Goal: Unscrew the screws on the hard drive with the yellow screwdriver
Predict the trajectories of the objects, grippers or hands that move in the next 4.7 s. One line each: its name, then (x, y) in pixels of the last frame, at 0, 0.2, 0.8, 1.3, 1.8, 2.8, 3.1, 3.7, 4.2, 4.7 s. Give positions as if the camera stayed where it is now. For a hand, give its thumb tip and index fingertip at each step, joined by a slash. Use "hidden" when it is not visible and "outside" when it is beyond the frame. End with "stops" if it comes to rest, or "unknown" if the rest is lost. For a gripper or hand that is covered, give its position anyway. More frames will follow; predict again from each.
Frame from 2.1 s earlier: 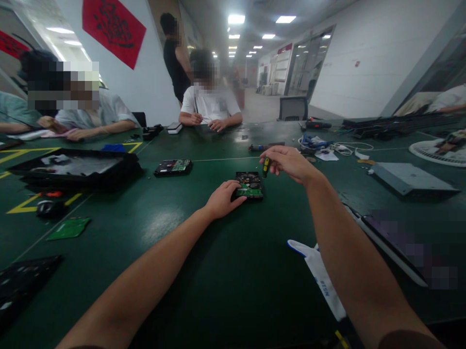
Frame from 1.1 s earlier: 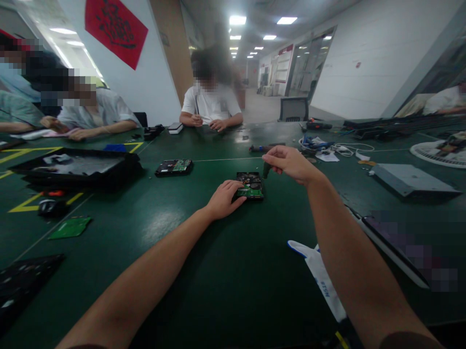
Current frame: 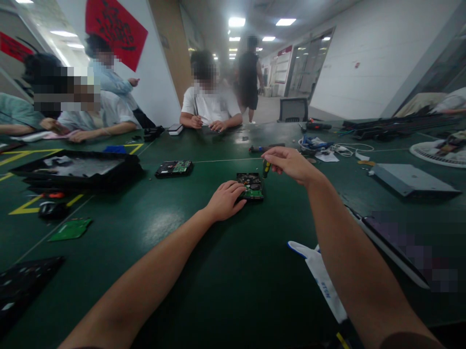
left hand: (245, 201)/(249, 190) (246, 201)/(249, 190) (246, 201)/(249, 191) (245, 201)/(249, 192) (246, 201)/(249, 193) (248, 201)/(249, 185) (247, 199)/(245, 182) (245, 200)/(240, 182) (244, 200)/(241, 183) (244, 199)/(242, 187)

